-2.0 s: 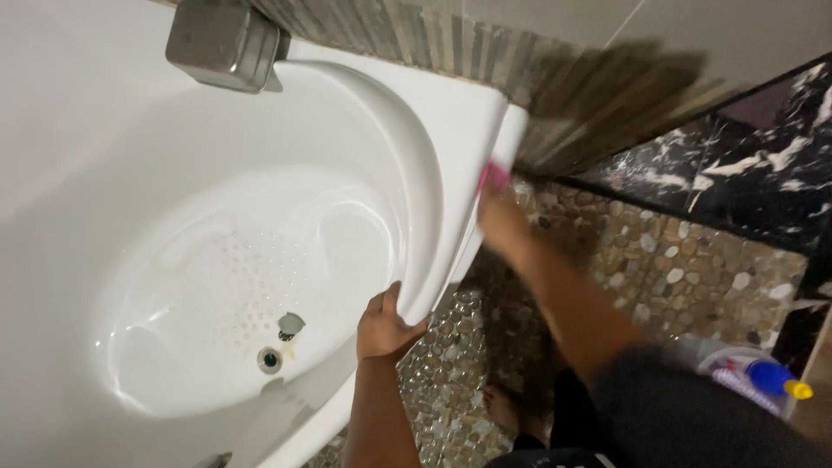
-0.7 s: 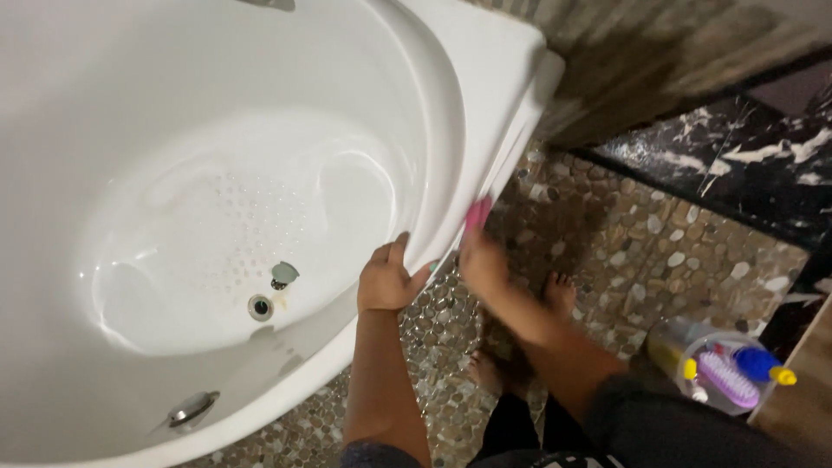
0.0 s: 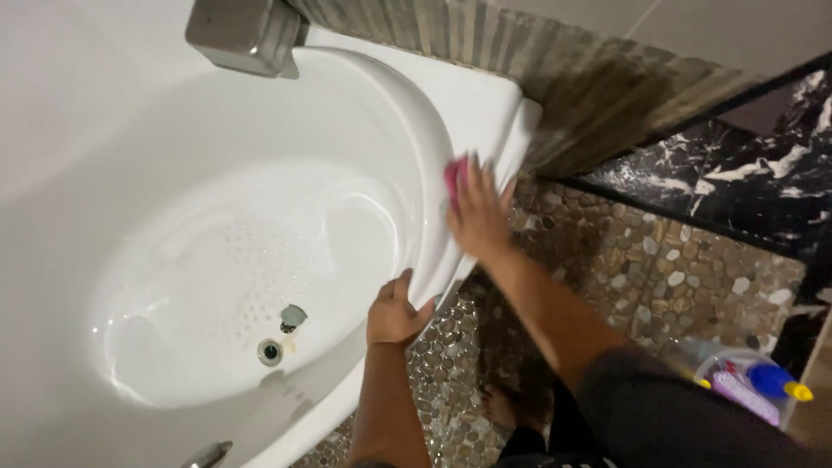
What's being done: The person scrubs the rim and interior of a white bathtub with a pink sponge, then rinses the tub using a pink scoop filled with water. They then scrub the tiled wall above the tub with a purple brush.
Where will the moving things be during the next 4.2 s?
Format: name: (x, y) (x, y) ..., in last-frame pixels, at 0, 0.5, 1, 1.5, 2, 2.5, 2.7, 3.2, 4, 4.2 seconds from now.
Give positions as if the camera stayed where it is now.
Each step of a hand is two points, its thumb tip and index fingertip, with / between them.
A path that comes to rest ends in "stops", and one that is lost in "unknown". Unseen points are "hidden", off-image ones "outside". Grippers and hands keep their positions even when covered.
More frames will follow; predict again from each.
pink sponge: (456, 175) (445, 120) (416, 76) (397, 63) (408, 71) (411, 72) (429, 86) (444, 120) (423, 139) (423, 179)
left hand: (435, 303)/(408, 271) (437, 303)/(410, 271) (440, 297)/(413, 266) (438, 297)/(411, 267) (446, 246)/(415, 236) (450, 235)/(416, 221) (451, 238)/(417, 220) (453, 234)/(421, 220) (455, 310)/(400, 289) (453, 338)/(415, 325)
right hand: (447, 204)/(456, 170) (451, 140)/(444, 110) (428, 86)/(414, 68) (395, 59)/(392, 56) (417, 79)/(401, 61) (399, 117)/(409, 72) (412, 136)/(421, 86) (436, 157)/(439, 115) (440, 169)/(416, 135) (460, 167)/(407, 166)

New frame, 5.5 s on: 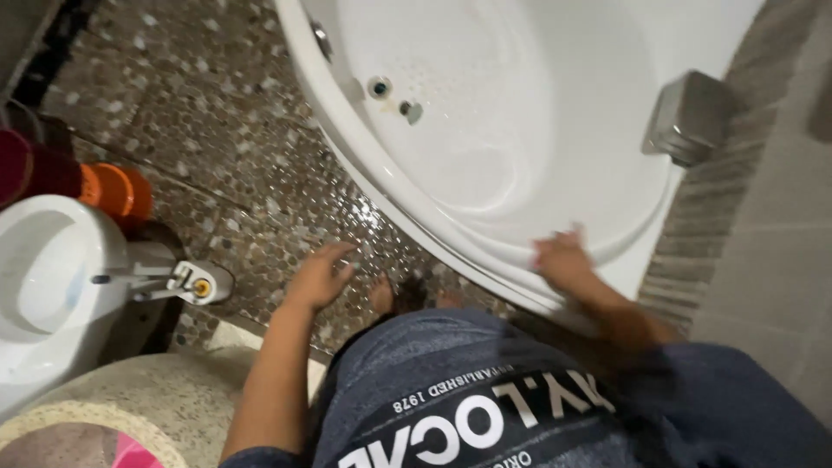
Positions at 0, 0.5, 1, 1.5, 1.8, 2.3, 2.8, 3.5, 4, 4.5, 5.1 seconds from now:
pink sponge: (541, 256) (572, 260) (523, 257) (569, 259) (540, 260) (465, 241) (359, 143) (364, 150) (357, 147) (497, 247) (588, 250)
left hand: (353, 268)/(354, 250) (332, 298)/(327, 280) (331, 292)/(329, 275) (321, 299)/(318, 284) (338, 292)/(338, 275) (311, 252)/(311, 240) (242, 237)/(246, 229) (226, 245)/(232, 234) (269, 253)/(276, 244) (340, 266)/(343, 253) (366, 277)/(367, 264)
right hand: (534, 270)/(538, 256) (566, 276)/(567, 248) (524, 275)/(523, 247) (563, 278)/(574, 246) (532, 275)/(545, 257) (458, 244)/(472, 239) (349, 153)/(369, 126) (350, 159)/(376, 129) (352, 149)/(367, 120) (483, 250)/(493, 243) (561, 253)/(594, 240)

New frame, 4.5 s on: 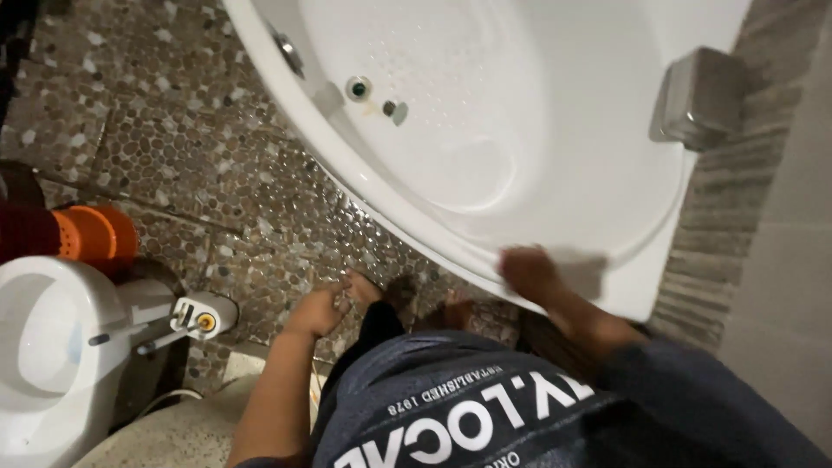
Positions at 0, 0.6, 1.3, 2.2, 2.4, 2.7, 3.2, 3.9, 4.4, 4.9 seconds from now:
pink sponge: (510, 261) (605, 255) (593, 263) (620, 251) (642, 232) (577, 258) (479, 260) (343, 145) (370, 178) (257, 72)
left hand: (349, 306)/(349, 289) (378, 316)/(376, 298) (414, 317)/(409, 295) (422, 309)/(419, 288) (414, 312)/(409, 291) (412, 317)/(408, 302) (349, 337)/(346, 320) (243, 335)/(246, 326) (210, 331)/(217, 314) (199, 262)/(208, 249)
right hand: (495, 267)/(504, 258) (576, 260)/(611, 244) (576, 247)/(619, 261) (604, 241)/(649, 245) (619, 230)/(665, 233) (560, 270)/(578, 243) (476, 269)/(483, 245) (337, 160)/(356, 128) (361, 189)/(381, 154) (250, 81)/(270, 51)

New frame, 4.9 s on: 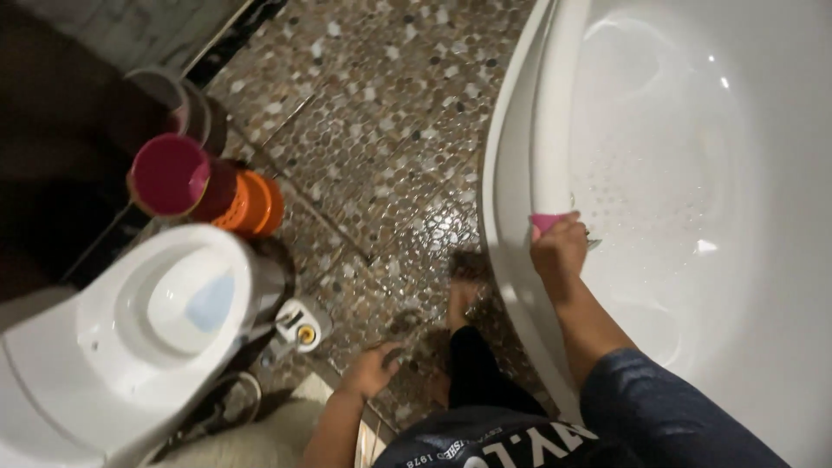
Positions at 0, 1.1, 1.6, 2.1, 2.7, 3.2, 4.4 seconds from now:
pink sponge: (550, 222) (550, 140) (594, 365) (641, 444) outside outside outside
left hand: (397, 363)/(403, 345) (423, 301)/(430, 289) (400, 399)/(410, 381) (524, 461)/(542, 438) outside/(639, 459) outside/(636, 455) outside/(653, 461)
right hand: (537, 225)/(578, 214) (537, 142)/(557, 135) (594, 377)/(597, 372) (645, 453)/(639, 439) outside outside outside

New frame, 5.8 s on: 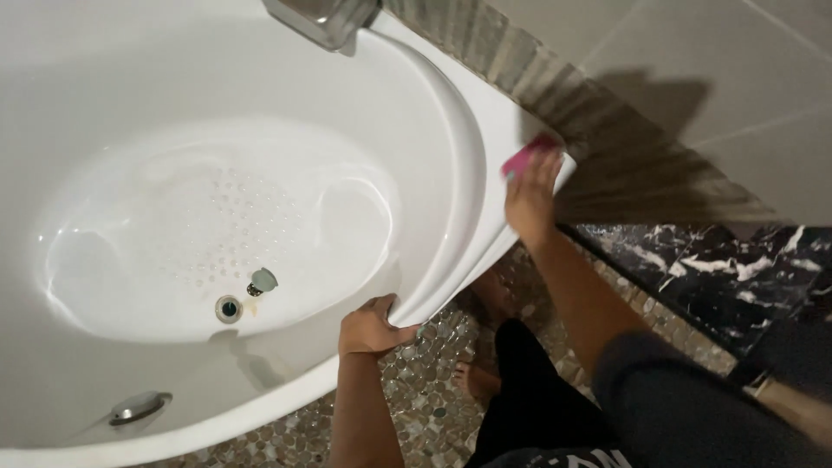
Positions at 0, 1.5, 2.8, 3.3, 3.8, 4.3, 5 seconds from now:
pink sponge: (528, 157) (545, 180) (465, 128) (440, 192) (399, 332) (310, 431) (411, 316)
left hand: (420, 330)/(396, 296) (418, 333)/(392, 299) (420, 334)/(395, 303) (416, 345)/(389, 324) (388, 373)/(357, 337) outside outside
right hand: (509, 181)/(533, 155) (520, 193)/(553, 177) (460, 138)/(457, 112) (454, 205)/(451, 196) (421, 315)/(390, 312) (348, 396)/(326, 407) (426, 296)/(421, 311)

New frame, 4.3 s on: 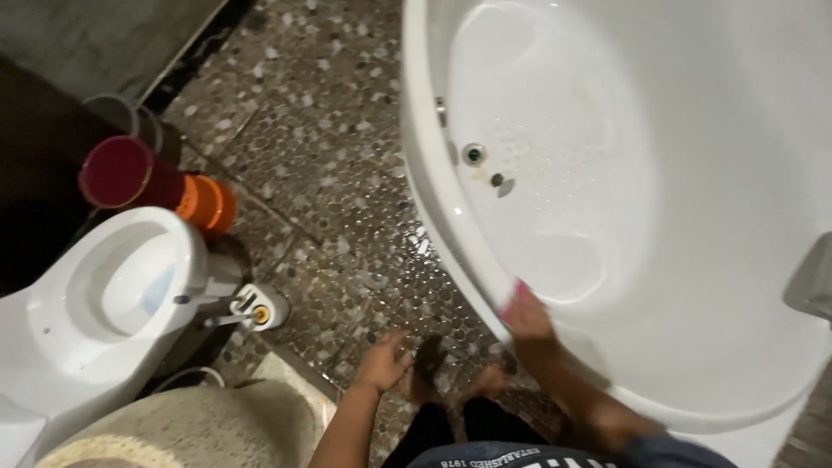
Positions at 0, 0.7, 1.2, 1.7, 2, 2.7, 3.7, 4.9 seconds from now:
pink sponge: (515, 300) (602, 379) (758, 460) outside hidden hidden hidden hidden
left hand: (411, 355)/(409, 330) (378, 367)/(382, 338) (412, 413)/(411, 388) outside outside outside outside outside
right hand: (513, 316)/(507, 299) (599, 381)/(579, 374) (735, 442)/(758, 437) (644, 446)/(657, 439) (494, 440)/(499, 409) outside outside/(194, 446) outside

